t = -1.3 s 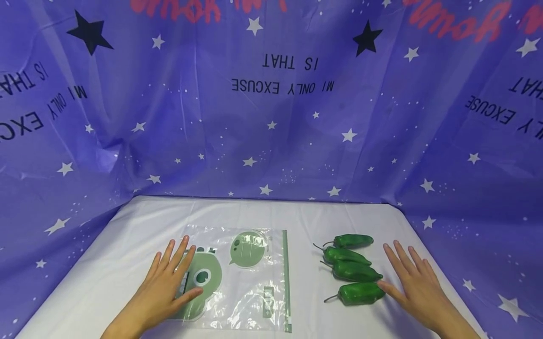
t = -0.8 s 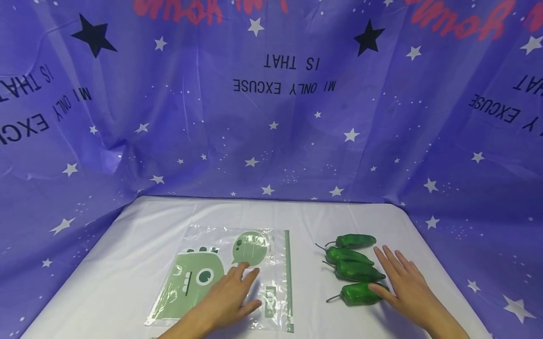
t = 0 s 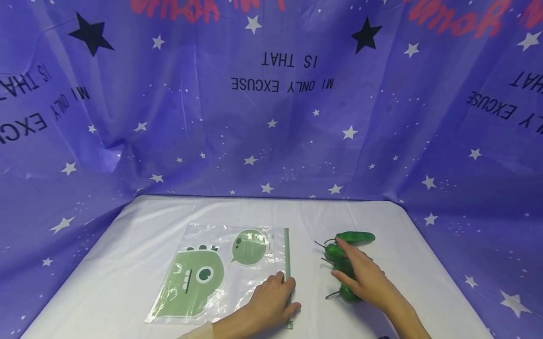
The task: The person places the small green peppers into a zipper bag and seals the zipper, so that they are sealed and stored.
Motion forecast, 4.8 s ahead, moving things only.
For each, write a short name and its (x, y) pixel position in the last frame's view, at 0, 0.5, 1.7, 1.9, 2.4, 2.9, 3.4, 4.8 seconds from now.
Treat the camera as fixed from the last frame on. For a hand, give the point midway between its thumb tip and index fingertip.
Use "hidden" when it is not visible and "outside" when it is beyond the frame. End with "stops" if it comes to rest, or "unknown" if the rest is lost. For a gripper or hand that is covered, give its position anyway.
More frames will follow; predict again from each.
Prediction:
clear zipper bag with green dinosaur print: (227, 274) (227, 275) (228, 274) (228, 274) (226, 270) (226, 268) (227, 270) (228, 258)
left hand: (295, 300) (291, 303) (281, 295) (279, 287) (269, 265) (263, 277) (264, 259) (265, 264)
right hand: (334, 256) (320, 252) (288, 257) (288, 258) (286, 259) (287, 259) (285, 259) (367, 238)

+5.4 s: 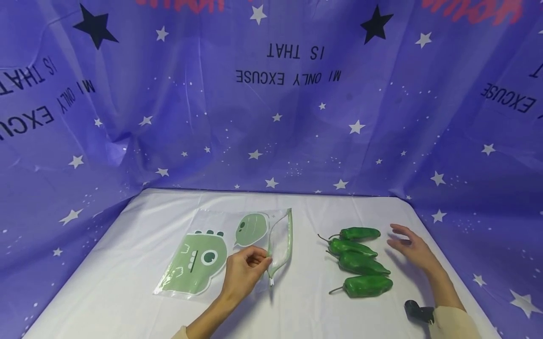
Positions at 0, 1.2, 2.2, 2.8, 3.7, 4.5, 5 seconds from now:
clear zipper bag with green dinosaur print: (230, 252) (233, 252) (233, 252) (235, 252) (236, 253) (241, 251) (245, 250)
small green pepper: (360, 234) (359, 233) (359, 226) (338, 219) (313, 222) (307, 223) (294, 222)
left hand: (269, 260) (272, 264) (272, 265) (274, 265) (276, 263) (282, 263) (286, 262)
right hand: (390, 234) (375, 233) (380, 232) (361, 222) (331, 225) (320, 223) (307, 222)

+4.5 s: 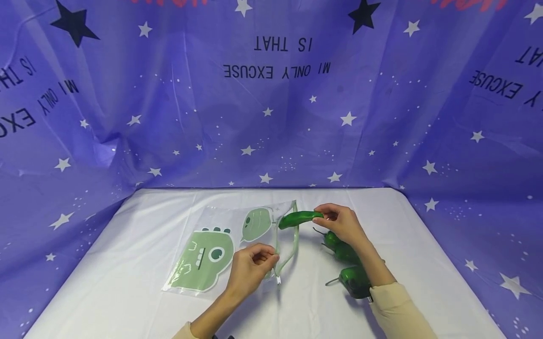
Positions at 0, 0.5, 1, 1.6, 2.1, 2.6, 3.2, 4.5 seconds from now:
small green pepper: (300, 218) (287, 218) (281, 219) (277, 220) (277, 231) stops
small green pepper: (341, 241) (341, 241) (341, 241) (341, 241) (341, 241) (341, 241) (341, 241) (343, 222)
left hand: (276, 258) (280, 257) (281, 256) (281, 254) (278, 250) (276, 248) stops
right hand: (314, 217) (301, 216) (295, 217) (293, 219) (296, 220) (333, 219) (364, 239) (363, 223)

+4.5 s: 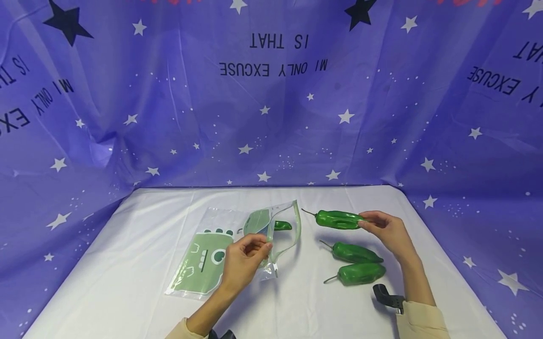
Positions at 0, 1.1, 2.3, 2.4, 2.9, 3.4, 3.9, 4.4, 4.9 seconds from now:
small green pepper: (339, 220) (310, 219) (281, 223) (280, 223) (278, 223) stops
right hand: (360, 221) (327, 216) (296, 223) (296, 223) (294, 223) (293, 224) (310, 219) (354, 230) (371, 246)

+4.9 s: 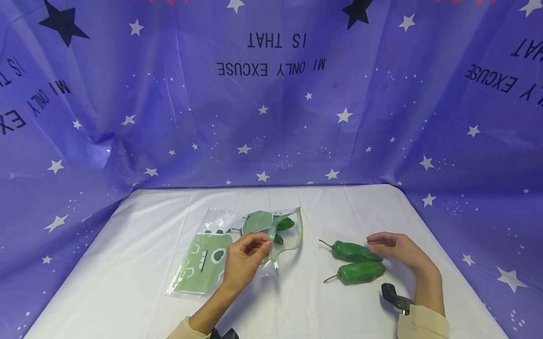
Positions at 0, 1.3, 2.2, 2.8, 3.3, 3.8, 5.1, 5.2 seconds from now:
small green pepper: (356, 252) (355, 242) (329, 225) (316, 223) (297, 225) (285, 226) (269, 229) (269, 228)
right hand: (370, 245) (375, 246) (351, 220) (336, 217) (316, 220) (303, 220) (287, 226) (288, 227)

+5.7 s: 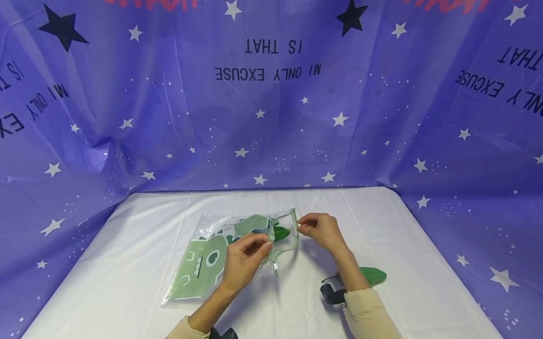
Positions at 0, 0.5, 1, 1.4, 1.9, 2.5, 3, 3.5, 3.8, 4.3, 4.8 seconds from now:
small green pepper: (362, 277) (362, 277) (362, 277) (359, 277) (360, 276) (359, 272) (360, 265) (354, 254) (340, 237) (312, 228) (293, 235)
left hand: (269, 245) (263, 243) (258, 241) (257, 242) (258, 242) (258, 243) (258, 243) (258, 243) (260, 244) stops
right hand: (297, 227) (331, 231) (369, 265) (375, 277) (378, 277) (377, 273) (379, 268) (374, 256) (359, 242) (325, 232) (305, 236)

